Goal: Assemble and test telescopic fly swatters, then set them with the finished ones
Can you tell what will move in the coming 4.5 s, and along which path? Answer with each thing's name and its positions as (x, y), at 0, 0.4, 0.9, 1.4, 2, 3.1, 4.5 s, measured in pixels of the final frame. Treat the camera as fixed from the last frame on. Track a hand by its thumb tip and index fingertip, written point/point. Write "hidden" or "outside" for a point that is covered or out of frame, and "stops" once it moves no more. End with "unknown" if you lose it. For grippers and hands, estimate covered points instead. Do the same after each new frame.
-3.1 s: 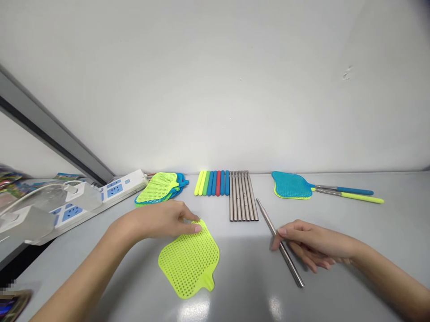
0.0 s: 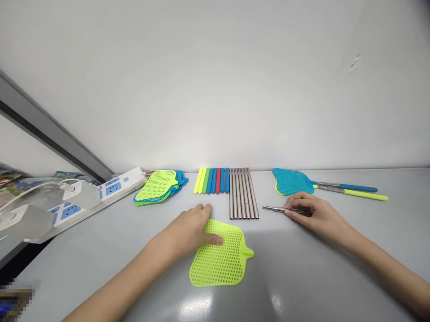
telescopic metal rod: (292, 211) (297, 217) (303, 230) (306, 248) (313, 269) (308, 271) (307, 279)
left hand: (225, 239)/(209, 228) (226, 237)/(210, 229) (226, 242)/(218, 232) (225, 300)/(231, 224) (222, 299)/(230, 222) (223, 293)/(235, 225) (228, 217)/(223, 196)
right hand: (287, 211)/(286, 213) (289, 213)/(286, 217) (287, 218)/(286, 224) (284, 234)/(283, 242) (282, 257)/(287, 270) (275, 259)/(284, 271) (273, 260)/(277, 272)

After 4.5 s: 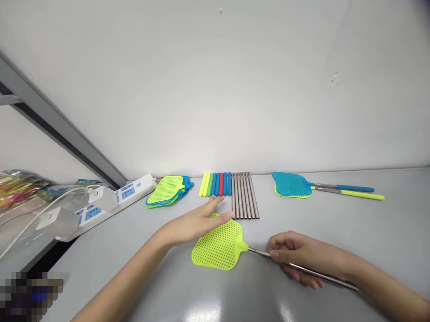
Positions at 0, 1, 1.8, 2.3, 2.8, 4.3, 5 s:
neon yellow-green swatter head: (218, 242) (222, 244) (225, 246) (210, 236) (210, 240) (211, 238) (205, 236)
telescopic metal rod: (302, 268) (306, 269) (310, 269) (282, 236) (285, 237) (286, 236) (280, 237)
left hand: (230, 213)/(225, 197) (222, 228)/(224, 225) (227, 235)/(225, 225) (210, 222)/(214, 218) (210, 224)/(211, 221) (210, 222)/(212, 221) (204, 219)/(206, 222)
right hand: (271, 253)/(275, 264) (281, 260)/(277, 261) (281, 257)/(274, 261) (297, 238)/(281, 237) (295, 236)/(281, 237) (293, 233)/(281, 235) (286, 240)/(299, 257)

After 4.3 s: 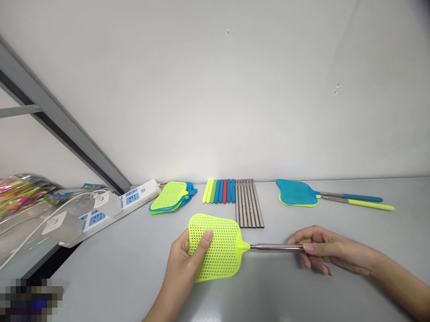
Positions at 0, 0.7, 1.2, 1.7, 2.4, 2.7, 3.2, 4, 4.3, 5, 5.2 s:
neon yellow-green swatter head: (216, 247) (210, 245) (215, 251) (215, 253) (217, 252) (218, 250) (214, 257) (212, 259) (213, 260) (213, 259) (214, 256)
telescopic metal rod: (293, 247) (287, 248) (292, 248) (292, 249) (295, 249) (293, 246) (294, 262) stops
left hand: (215, 231)/(216, 229) (210, 227)/(210, 230) (217, 242)/(214, 244) (217, 244)/(214, 248) (220, 244)/(217, 248) (220, 235)/(224, 239) (225, 240)/(226, 242) (225, 242)/(227, 242) (227, 243)/(227, 244) (225, 239)/(229, 241) (222, 235)/(226, 240)
right hand: (301, 244)/(289, 246) (294, 252)/(308, 270) (296, 247)/(305, 264) (296, 248)/(302, 264) (299, 245)/(305, 265) (296, 240)/(300, 260) (298, 263)/(304, 278) (287, 258)/(290, 278) (287, 257)/(291, 277) stops

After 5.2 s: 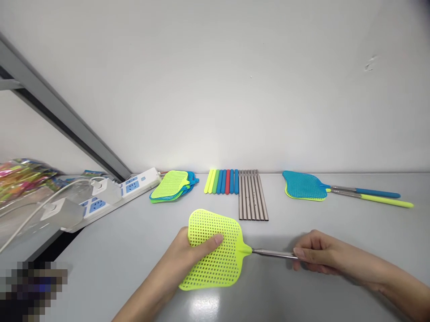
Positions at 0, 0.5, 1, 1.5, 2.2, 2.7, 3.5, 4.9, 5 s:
neon yellow-green swatter head: (214, 250) (214, 249) (224, 256) (230, 262) (231, 259) stops
left hand: (224, 229)/(228, 233) (220, 225)/(224, 229) (231, 236)/(211, 210) (235, 244)/(217, 225) (236, 241)/(216, 220) (236, 239)/(218, 219) (231, 239)/(219, 219) (233, 239)/(222, 223) (233, 239)/(223, 222)
right hand: (293, 250)/(295, 272) (294, 259)/(290, 271) (269, 260)/(273, 276) (270, 267)/(274, 285) (274, 268)/(274, 284) (269, 260)/(275, 283) (266, 257)/(270, 281) (268, 260)/(268, 278) (268, 260)/(269, 278)

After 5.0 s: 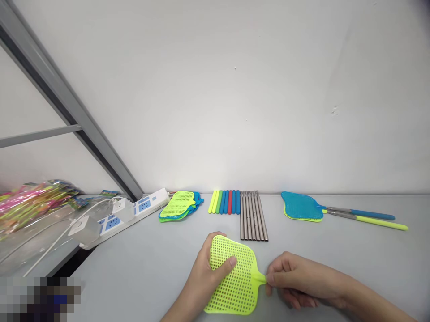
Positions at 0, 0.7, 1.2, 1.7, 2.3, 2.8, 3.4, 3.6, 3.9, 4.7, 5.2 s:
neon yellow-green swatter head: (232, 275) (232, 270) (232, 270) (233, 270) (234, 270) (233, 270) (238, 278) (240, 281) (243, 292) (242, 294) (219, 255)
telescopic metal rod: hidden hidden hidden (302, 287) (304, 285) (304, 288) (311, 293) (311, 291) (314, 293) (316, 297) (300, 272)
left hand: (235, 254)/(226, 239) (237, 251)/(229, 239) (236, 251)/(227, 238) (236, 252)/(227, 239) (239, 252)/(230, 239) (236, 252)/(228, 240) (238, 268)/(227, 261) (237, 279)/(227, 271) (242, 286)/(229, 281) (238, 289)/(227, 285) (213, 233)/(217, 231)
right hand: (268, 279)/(270, 298) (268, 274)/(268, 292) (266, 272)/(266, 292) (267, 274)/(267, 293) (272, 274)/(271, 292) (273, 278)/(272, 291) (273, 286)/(280, 302) (275, 287)/(281, 303) (283, 295)/(288, 310) (280, 295)/(287, 314) (280, 266)/(282, 286)

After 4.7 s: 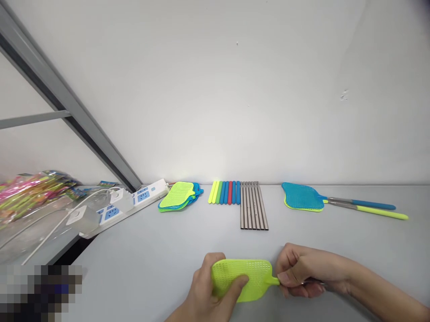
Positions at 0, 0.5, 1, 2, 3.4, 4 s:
neon yellow-green swatter head: (242, 280) (219, 244) (242, 172) (338, 212) (343, 216) (357, 226)
telescopic metal rod: (316, 283) (300, 260) (304, 241) (267, 222) (267, 221) (277, 206)
neon yellow-green handle grip: (211, 191) (211, 191) (211, 191) (211, 189) (210, 192) (220, 201)
left hand: (238, 276)/(227, 272) (212, 222)/(216, 220) (215, 214)/(214, 201) (218, 200)/(216, 196) (216, 197)/(220, 202) (213, 208)/(212, 202)
right hand: (280, 281)/(286, 299) (281, 253)/(282, 273) (287, 219)/(288, 235) (280, 217)/(269, 219) (278, 214)/(265, 216) (284, 208)/(274, 202)

